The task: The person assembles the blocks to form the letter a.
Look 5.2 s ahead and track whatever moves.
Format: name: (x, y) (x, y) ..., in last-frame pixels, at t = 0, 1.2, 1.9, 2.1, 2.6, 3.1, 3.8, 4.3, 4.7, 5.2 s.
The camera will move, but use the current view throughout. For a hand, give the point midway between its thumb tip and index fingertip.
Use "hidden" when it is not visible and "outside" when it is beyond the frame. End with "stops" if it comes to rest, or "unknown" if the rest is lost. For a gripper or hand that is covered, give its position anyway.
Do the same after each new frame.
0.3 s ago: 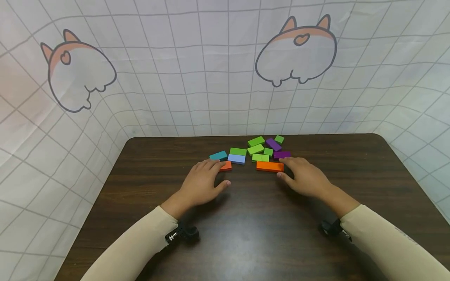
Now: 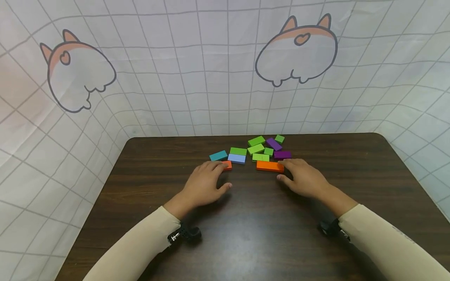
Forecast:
long orange block: (270, 166) (268, 172) stops
left hand: (228, 174) (231, 175) (232, 175) (233, 176) (237, 178) (252, 183) (266, 191) stops
right hand: (275, 169) (274, 178) (269, 177) (270, 177) (268, 180) (267, 180) (270, 166) (270, 155) (267, 154) (267, 152)

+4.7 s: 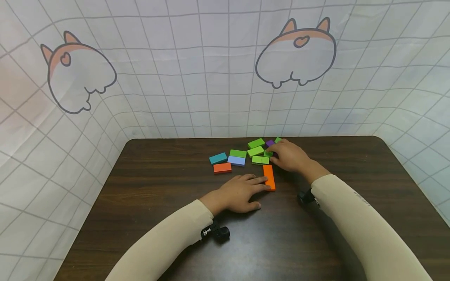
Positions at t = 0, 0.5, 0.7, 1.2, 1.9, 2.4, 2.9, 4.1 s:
small green square block: (269, 154) (269, 153) (272, 151) (279, 161) (281, 178) (280, 187) (277, 194) (270, 196)
right hand: (266, 155) (267, 153) (269, 152) (276, 162) (278, 178) (277, 187) (274, 194) (270, 196)

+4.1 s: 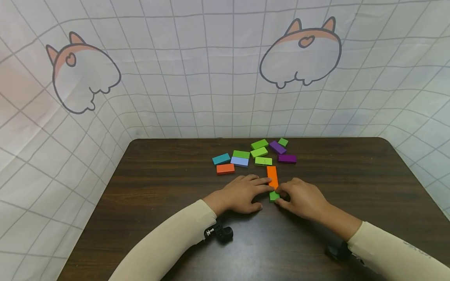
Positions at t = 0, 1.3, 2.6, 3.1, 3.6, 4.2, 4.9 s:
red-orange block: (226, 169) (226, 169) (226, 169) (229, 167) (231, 170) (245, 170) (256, 170)
right hand: (274, 197) (270, 183) unknown

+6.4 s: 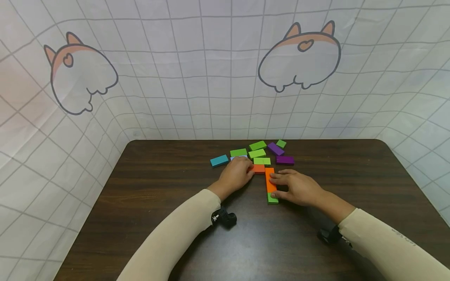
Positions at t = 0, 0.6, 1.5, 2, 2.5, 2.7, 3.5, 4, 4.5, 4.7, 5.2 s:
teal block: (219, 161) (219, 161) (222, 160) (220, 160) (221, 160) (224, 162) (234, 168) (237, 167) stops
left hand: (252, 170) (249, 165) (224, 158) (217, 161) (217, 160) (220, 161) (230, 167) (232, 168) stops

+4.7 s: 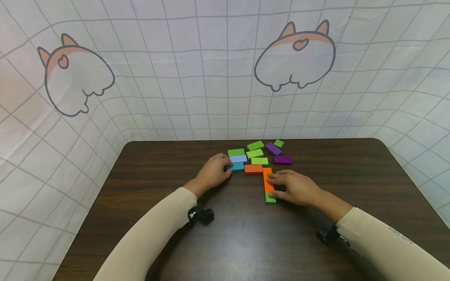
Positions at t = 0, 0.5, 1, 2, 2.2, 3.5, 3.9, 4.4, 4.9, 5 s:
light blue block: (238, 158) (238, 158) (238, 158) (235, 159) (232, 159) (216, 160) stops
left hand: (232, 168) (232, 169) (234, 166) (230, 163) (226, 163) (212, 162) stops

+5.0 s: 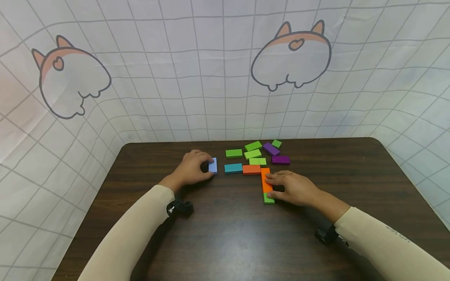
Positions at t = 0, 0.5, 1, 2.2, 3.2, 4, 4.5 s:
light blue block: (213, 165) (218, 171) (233, 182) (258, 204) (262, 215) (266, 216) (270, 214)
left hand: (213, 166) (218, 171) (232, 184) (255, 205) (260, 216) (260, 214) (264, 213)

